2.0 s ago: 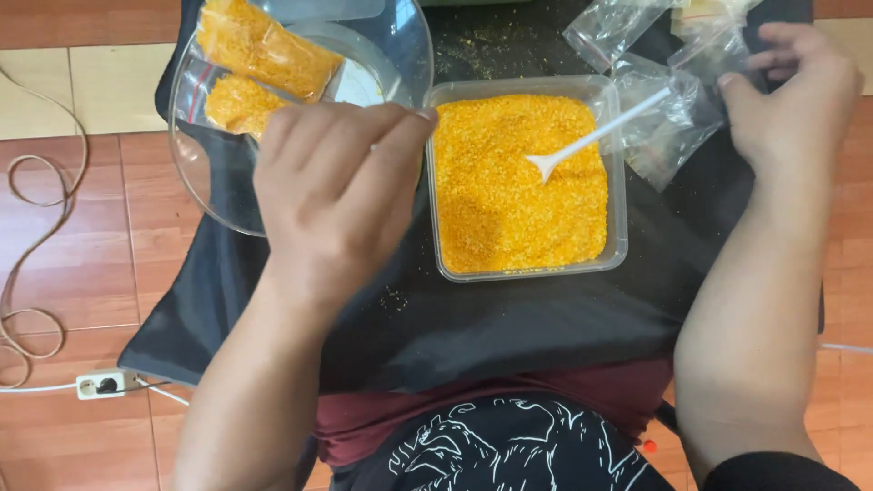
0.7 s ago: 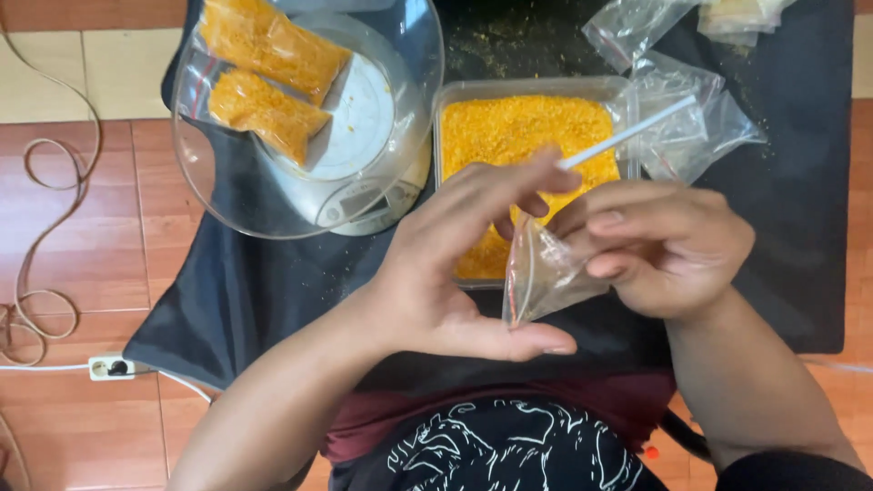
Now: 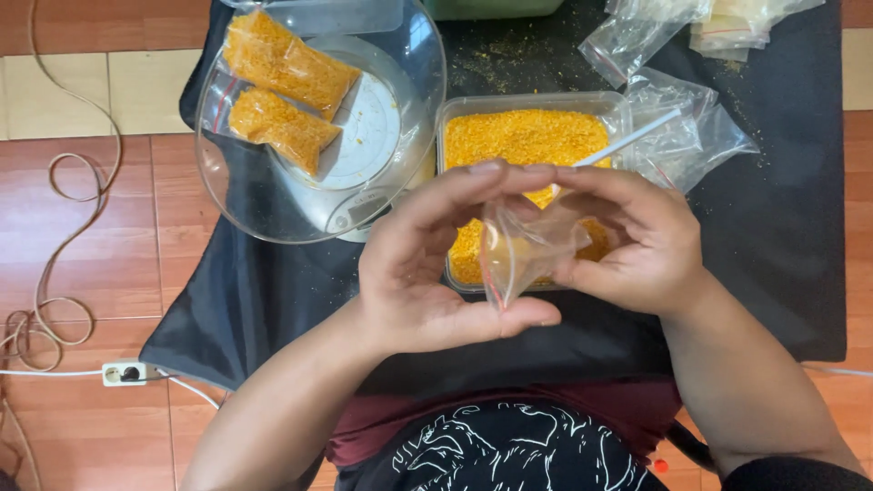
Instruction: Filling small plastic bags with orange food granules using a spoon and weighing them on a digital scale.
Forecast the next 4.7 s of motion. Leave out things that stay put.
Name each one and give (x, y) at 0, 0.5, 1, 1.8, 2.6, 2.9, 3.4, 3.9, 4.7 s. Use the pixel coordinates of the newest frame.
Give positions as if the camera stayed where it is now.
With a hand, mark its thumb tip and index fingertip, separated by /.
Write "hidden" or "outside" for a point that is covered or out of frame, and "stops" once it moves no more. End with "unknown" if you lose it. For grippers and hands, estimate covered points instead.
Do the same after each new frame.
white plastic spoon: (611, 149) (611, 149) (611, 149) (611, 149) (611, 149) (611, 149) (581, 162) (608, 144) (593, 214)
small clear zip bag with red seal: (527, 248) (516, 244) (513, 243) (517, 255) (527, 259) (468, 252) (492, 246) (502, 239) (517, 229)
left hand: (544, 325)/(497, 173) (545, 335)/(479, 167) (540, 317)/(479, 169) (540, 295)/(502, 186) (546, 321)/(531, 211) (501, 298)/(454, 178) (527, 326)/(504, 172) (530, 261)/(508, 191) (539, 245)/(503, 185)
right hand: (543, 278)/(564, 173) (572, 288)/(556, 184) (600, 215)/(576, 152) (566, 233)/(561, 202) (569, 255)/(569, 159) (656, 247)/(683, 145) (603, 138)/(590, 141) (630, 123)/(632, 112) (612, 221)/(606, 208)

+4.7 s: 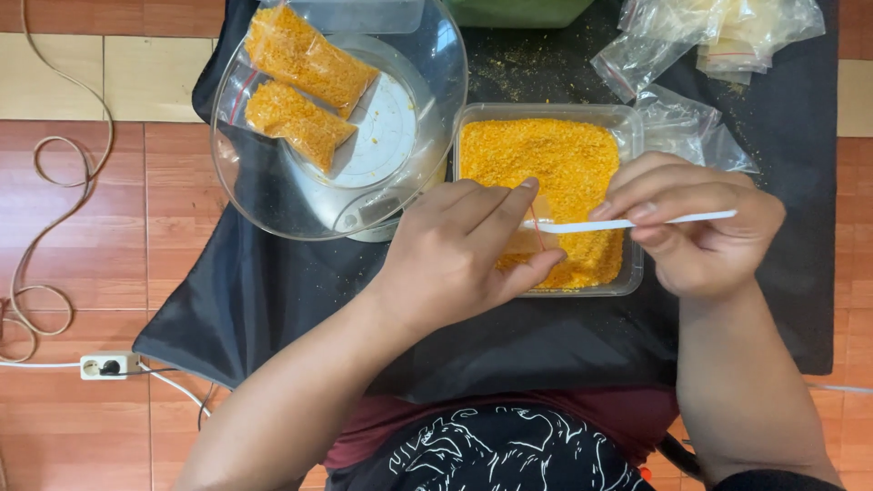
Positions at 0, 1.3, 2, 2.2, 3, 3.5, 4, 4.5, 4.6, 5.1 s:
white plastic spoon: (621, 224) (639, 194) (616, 174) (651, 156) (626, 224) (710, 148) (620, 170) (697, 155) (693, 160) (703, 149)
small clear zip bag with red seal: (527, 235) (520, 229) (529, 223) (532, 226) (525, 216) stops
left hand: (562, 251)/(532, 191) (558, 241)/(525, 176) (555, 245)/(531, 170) (557, 245)/(532, 176) (553, 235)/(527, 167) (557, 239)/(527, 154) (559, 257)/(529, 152) (554, 239)/(528, 164) (553, 238)/(528, 164) (553, 236)/(521, 155)
right hand: (637, 231)/(631, 218) (668, 188)/(667, 182) (633, 157)/(628, 157) (685, 126)/(680, 124) (651, 236)/(640, 227) (808, 123)/(788, 125) (631, 150)/(619, 159) (784, 124)/(759, 137) (776, 135)/(754, 140) (813, 128)/(776, 132)

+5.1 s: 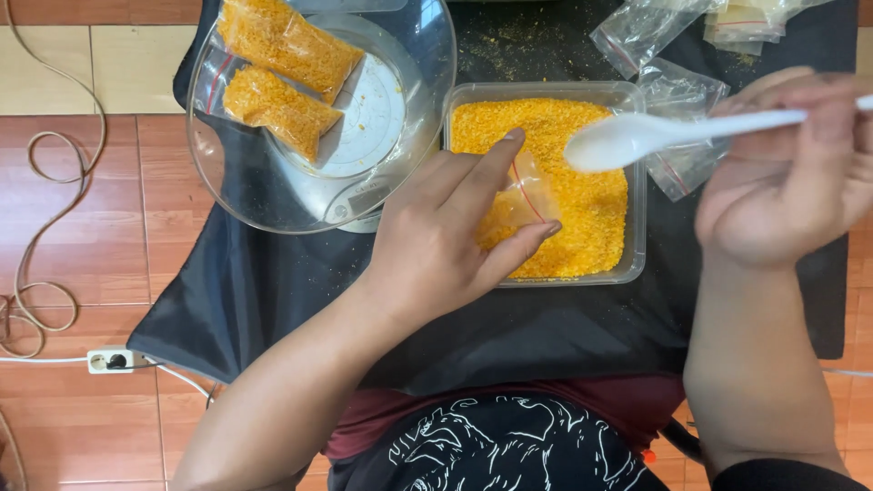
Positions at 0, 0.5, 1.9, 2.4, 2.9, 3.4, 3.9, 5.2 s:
white plastic spoon: (709, 128) (639, 147) (619, 147) (667, 148) (702, 120) (599, 156) (662, 131) (692, 113)
small clear zip bag with red seal: (518, 203) (522, 206) (519, 204) (518, 208) (516, 209) (503, 220) (516, 216) (509, 207)
left hand: (548, 225)/(513, 140) (547, 228)/(513, 145) (550, 229)/(513, 144) (548, 228)/(518, 150) (547, 227)/(518, 150) (544, 270)/(518, 153) (549, 230)/(520, 153) (540, 225)/(516, 151)
right hand: (830, 101)/(788, 108) (665, 122)/(645, 122) (635, 124)/(618, 128) (727, 126)/(702, 124) (799, 106)/(773, 107) (615, 139)/(600, 141) (725, 100)/(710, 100) (770, 91)/(751, 86)

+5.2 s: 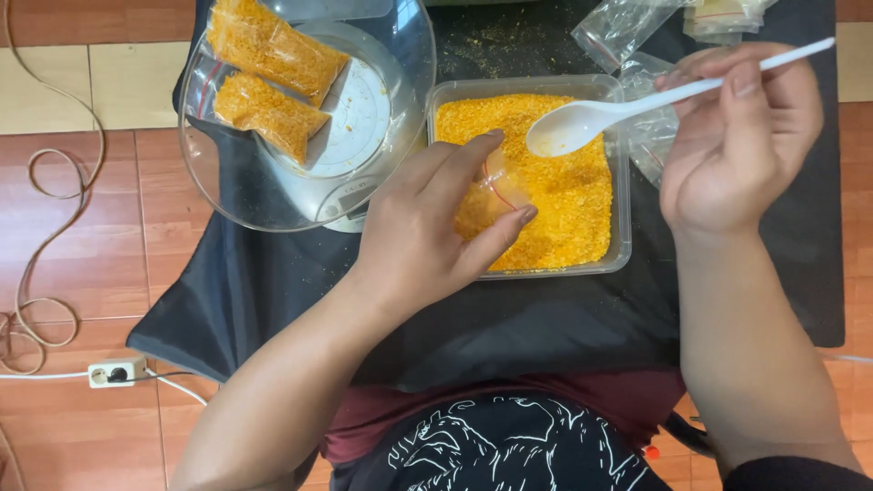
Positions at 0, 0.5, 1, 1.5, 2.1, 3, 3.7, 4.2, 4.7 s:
white plastic spoon: (666, 98) (644, 100) (660, 107) (662, 112) (585, 134) (650, 128) (650, 127) (588, 146) (616, 146)
right hand: (738, 72)/(720, 69) (701, 75)/(682, 69) (727, 79)/(701, 82) (723, 87)/(693, 91) (594, 117)/(581, 120) (706, 93)/(684, 103) (751, 90)/(716, 102) (601, 127)/(590, 125) (664, 128)/(646, 123)

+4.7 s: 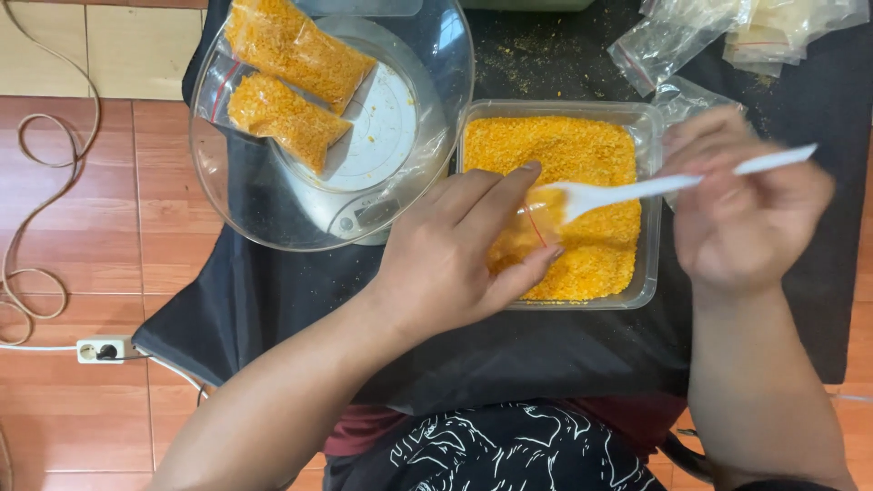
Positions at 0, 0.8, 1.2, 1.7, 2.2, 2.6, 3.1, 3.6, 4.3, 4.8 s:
white plastic spoon: (655, 187) (619, 183) (670, 161) (630, 211) (646, 206) (714, 157) (643, 174) (679, 212) (667, 189) (687, 179)
right hand: (710, 177)/(690, 166) (625, 170)/(618, 171) (724, 135)/(705, 130) (660, 215)/(644, 206) (689, 205)/(663, 196) (784, 138)/(760, 147) (678, 151)/(657, 150) (741, 218)/(711, 212) (686, 175)/(667, 182) (742, 169)/(718, 167)

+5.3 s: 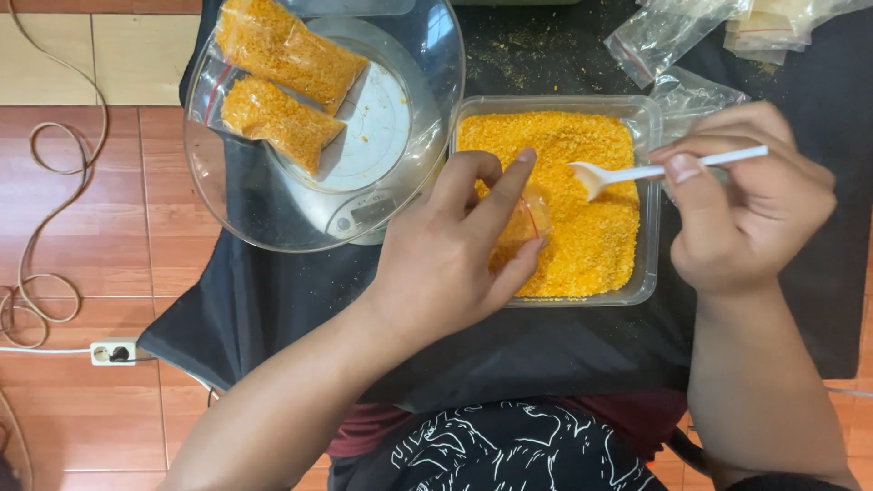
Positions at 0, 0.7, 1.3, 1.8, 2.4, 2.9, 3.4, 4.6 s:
white plastic spoon: (659, 169) (679, 171) (697, 167) (699, 164) (704, 153) (693, 152) (653, 159) (690, 149)
right hand: (674, 150)/(657, 152) (708, 156)/(685, 149) (752, 156)/(728, 148) (765, 155)/(744, 149) (755, 133)/(723, 135) (734, 130)/(706, 131) (680, 137)/(661, 140) (734, 125)/(712, 130)

